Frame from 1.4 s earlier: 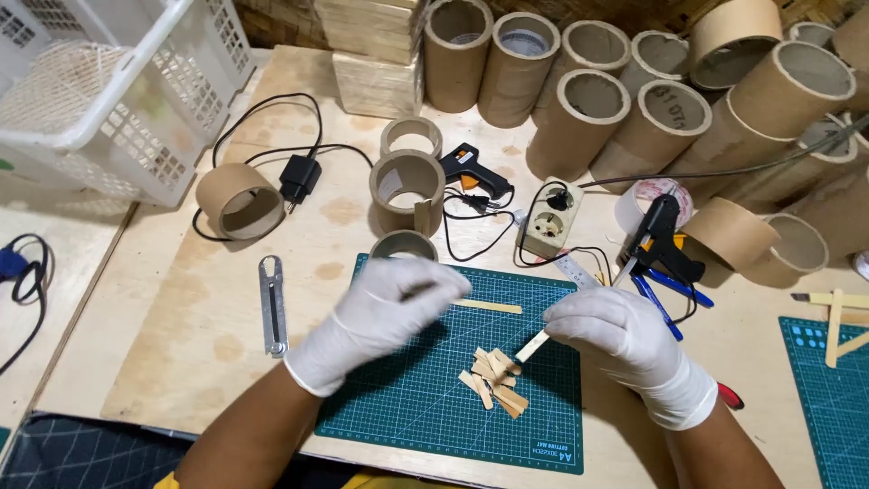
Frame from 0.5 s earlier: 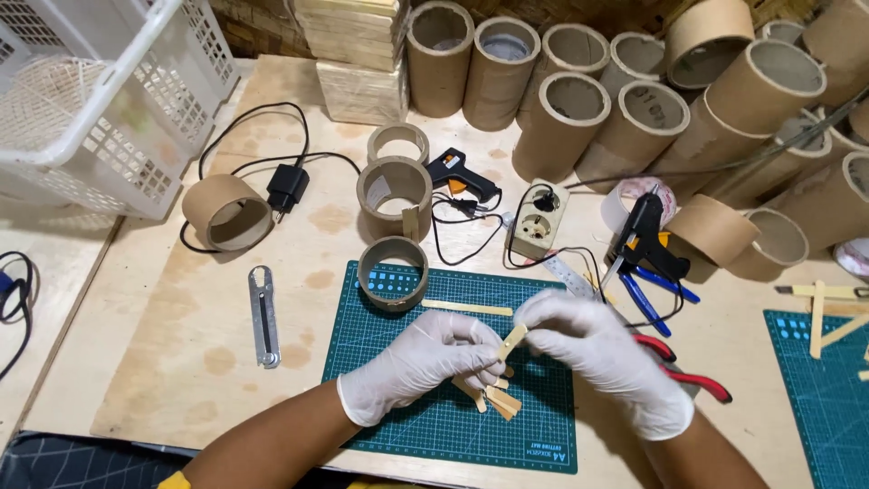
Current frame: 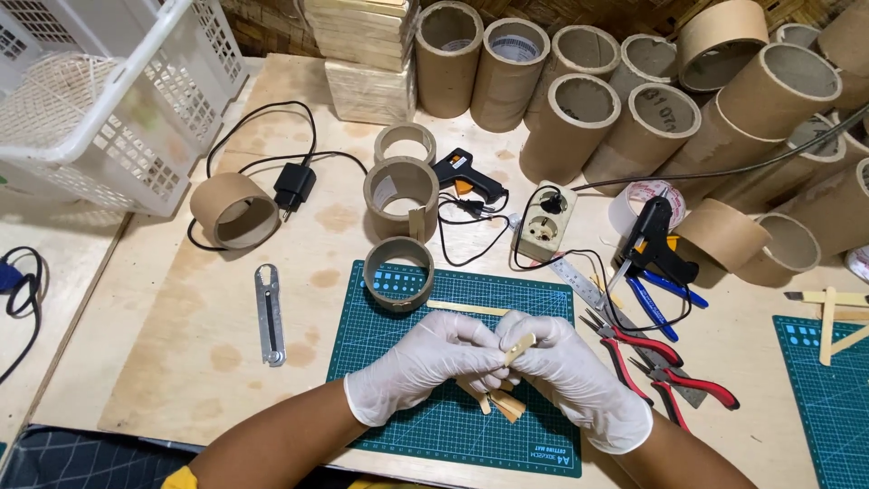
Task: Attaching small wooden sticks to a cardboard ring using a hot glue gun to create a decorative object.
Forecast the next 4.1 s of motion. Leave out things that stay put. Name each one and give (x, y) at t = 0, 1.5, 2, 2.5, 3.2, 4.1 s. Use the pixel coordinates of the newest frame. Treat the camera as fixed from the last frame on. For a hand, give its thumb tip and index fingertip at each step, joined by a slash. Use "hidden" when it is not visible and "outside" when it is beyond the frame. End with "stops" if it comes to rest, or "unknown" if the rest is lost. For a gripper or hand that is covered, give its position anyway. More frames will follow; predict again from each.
cardboard ring with sticks glued on: (398, 274) (502, 348) (486, 322) (477, 313) (474, 312) (466, 311)
short wooden stick: (519, 349) (518, 350) (500, 331) (487, 330) (478, 327) (474, 326)
left hand: (504, 360)/(506, 361) (501, 366)/(524, 332) (493, 357)/(514, 315) (490, 352)/(507, 298) (485, 349)/(502, 299) (482, 347)/(499, 294)
right hand: (504, 354)/(502, 358) (536, 352)/(524, 343) (518, 329)/(511, 325) (512, 332)/(498, 324) (509, 329)/(491, 317) (510, 324)/(484, 313)

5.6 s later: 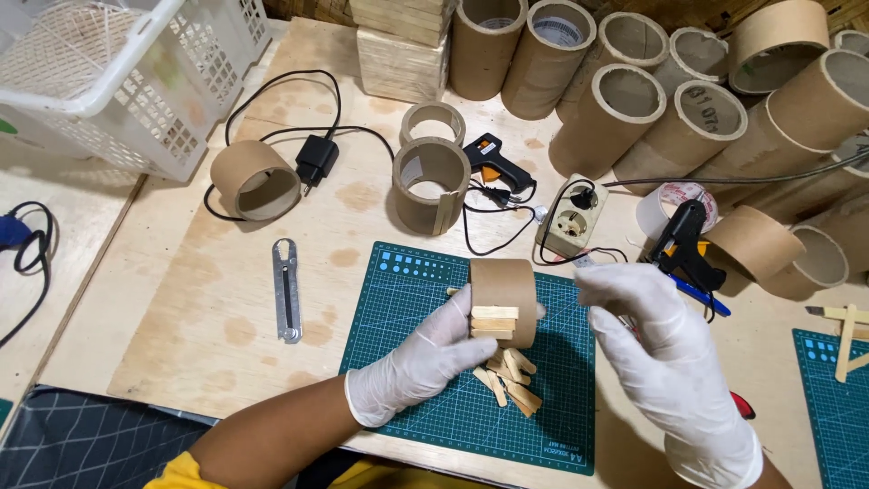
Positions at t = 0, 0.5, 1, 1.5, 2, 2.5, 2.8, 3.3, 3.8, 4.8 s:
cardboard ring with sticks glued on: (502, 299) (485, 287) (482, 283) (476, 280) (476, 277) (498, 292) (496, 286) (442, 247) (436, 236) (489, 282)
short wooden stick: (494, 312) (475, 312) (472, 302) (469, 294) (468, 293) (500, 306) (499, 308) (440, 282) (436, 271) (487, 307)
left hand: (497, 343)/(517, 287) (483, 312)/(498, 273) (479, 303)/(501, 268) (467, 295)/(489, 255) (467, 296)/(482, 252) (491, 338)/(508, 275) (487, 334)/(507, 278) (444, 296)/(442, 247) (442, 286)/(450, 237) (489, 324)/(502, 266)
right hand: (596, 314)/(582, 280) (565, 324)/(559, 293) (564, 317)/(558, 290) (568, 310)/(559, 286) (570, 308)/(562, 286) (544, 337)/(525, 311) (533, 335)/(511, 313) (709, 303)/(698, 285) (699, 301)/(681, 281) (587, 325)/(581, 307)

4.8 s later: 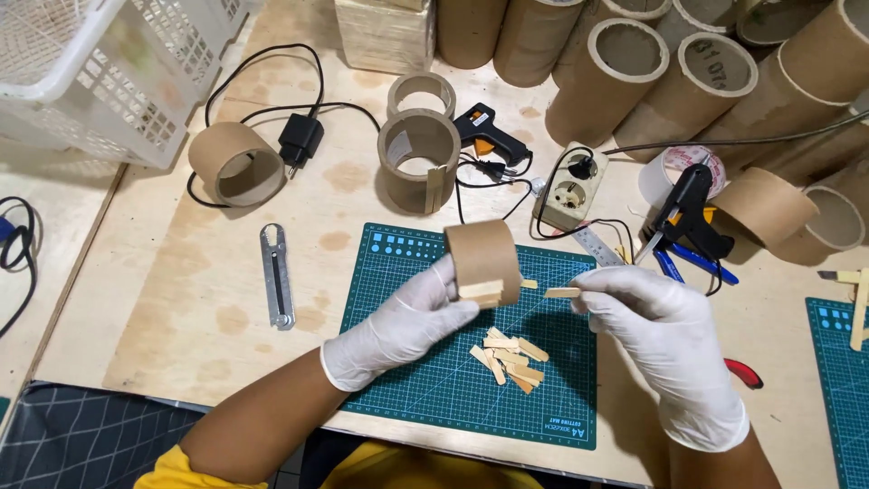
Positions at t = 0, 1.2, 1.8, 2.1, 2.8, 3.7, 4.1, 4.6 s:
cardboard ring with sticks glued on: (482, 262) (506, 302) (507, 304) (508, 304) (509, 307) (507, 307) (509, 307) (492, 284)
short wooden stick: (563, 292) (506, 309) (502, 316) (502, 318) (506, 319) (508, 323) (515, 317) (581, 290)
left hand: (482, 306)/(496, 245) (500, 346)/(524, 292) (499, 348)/(527, 293) (500, 347)/(528, 294) (499, 345)/(528, 291) (504, 347)/(533, 295) (501, 347)/(529, 300) (486, 317)/(511, 267)
right hand: (586, 303)/(579, 284) (534, 319)/(520, 309) (531, 336)/(515, 311) (530, 337)/(515, 312) (550, 322)/(520, 303) (525, 329)/(526, 324) (529, 325)/(533, 325) (601, 296)/(597, 283)

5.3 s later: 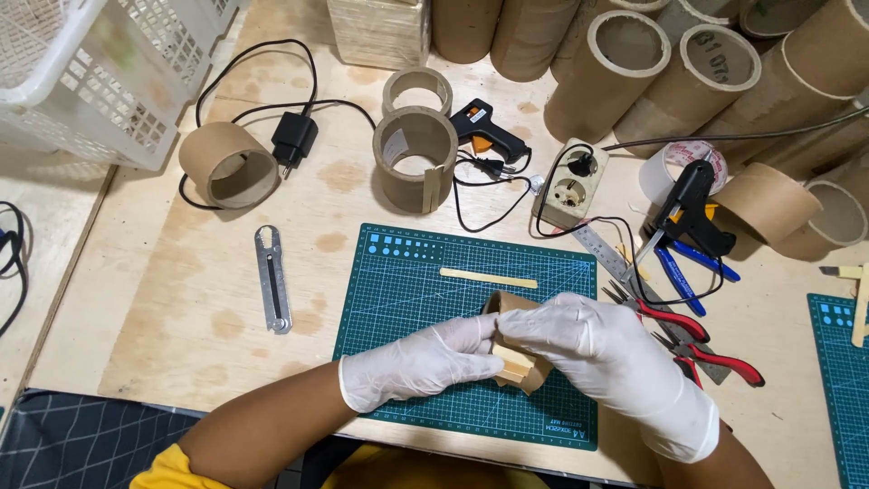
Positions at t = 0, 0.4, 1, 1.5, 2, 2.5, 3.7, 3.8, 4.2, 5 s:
cardboard ring with sticks glued on: (516, 342) (515, 311) (513, 313) (512, 314) (512, 314) (509, 312) (440, 253) (434, 251) stops
short wooden stick: (535, 311) (511, 321) (508, 327) (508, 328) (510, 329) (504, 330) (514, 304) (510, 310) (500, 323) (483, 298)
left hand: (505, 367)/(540, 325) (501, 350)/(528, 303) (505, 353)/(529, 306) (506, 353)/(533, 305) (505, 349)/(531, 305) (501, 351)/(527, 301) (461, 287)/(453, 249) (469, 297)/(467, 279) (496, 329)/(500, 338) (469, 298)/(479, 310)
right hand: (524, 353)/(503, 329) (539, 340)/(527, 313) (534, 341)/(522, 316) (534, 347)/(521, 318) (549, 339)/(522, 316) (524, 340)/(517, 320) (533, 302)/(523, 297) (528, 317)/(526, 303) (521, 344)/(519, 326) (684, 239)/(708, 203)

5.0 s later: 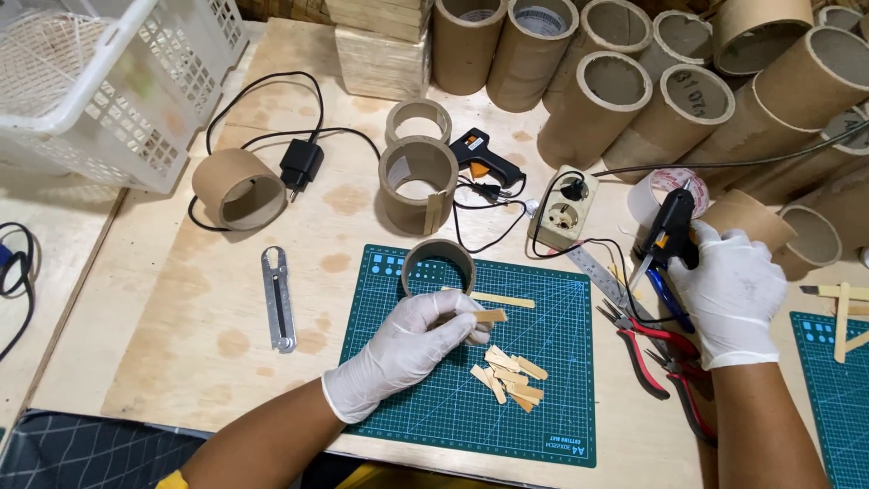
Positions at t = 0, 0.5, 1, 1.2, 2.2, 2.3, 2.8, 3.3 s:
black hot glue gun with glue stick: (672, 231) (692, 238) (602, 348) (589, 348) (567, 354) (561, 353) (537, 373) (536, 376)
right hand: (675, 260)/(695, 226) (675, 282)/(693, 238) (635, 353)/(568, 377) (622, 326)/(562, 359) (602, 377)/(552, 357) (612, 374)/(547, 361) (548, 401)/(525, 362) (578, 404)/(536, 347)

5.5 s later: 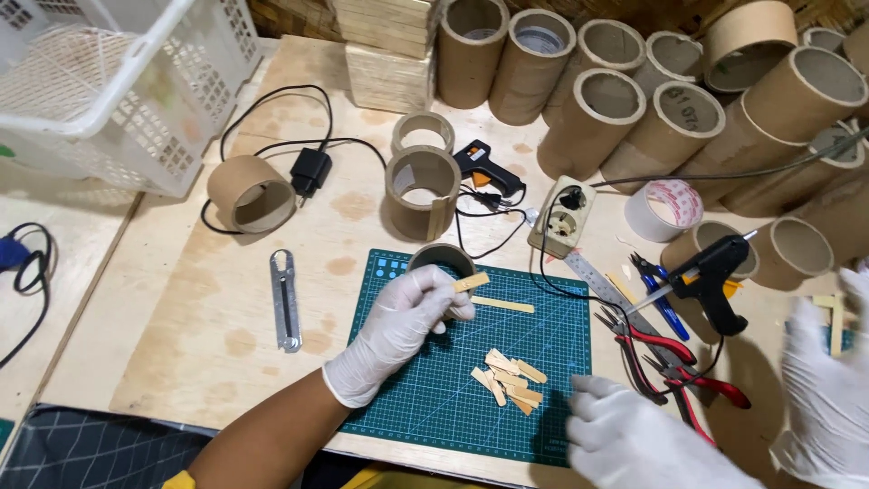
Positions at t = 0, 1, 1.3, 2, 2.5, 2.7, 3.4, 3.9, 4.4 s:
cardboard ring with sticks glued on: (441, 268) (441, 268) (441, 268) (441, 268) (441, 268) (441, 268) (441, 268) (476, 277) (486, 289)
short wooden stick: (470, 283) (506, 364) (516, 453) (508, 479) outside outside (534, 440) (521, 326) (492, 307)
left hand: (460, 288)/(462, 305) (497, 365)/(502, 379) (503, 442)/(503, 456) outside outside outside (465, 440)/(469, 377) (482, 312)/(486, 287) (497, 330)/(504, 274)
right hand: (595, 409)/(566, 384) (538, 371)/(532, 358) (516, 461)/(518, 434) (522, 471)/(535, 461) outside/(517, 473) (545, 484)/(541, 469) (554, 445)/(553, 451) (538, 338)/(534, 336) (515, 306)/(514, 305)

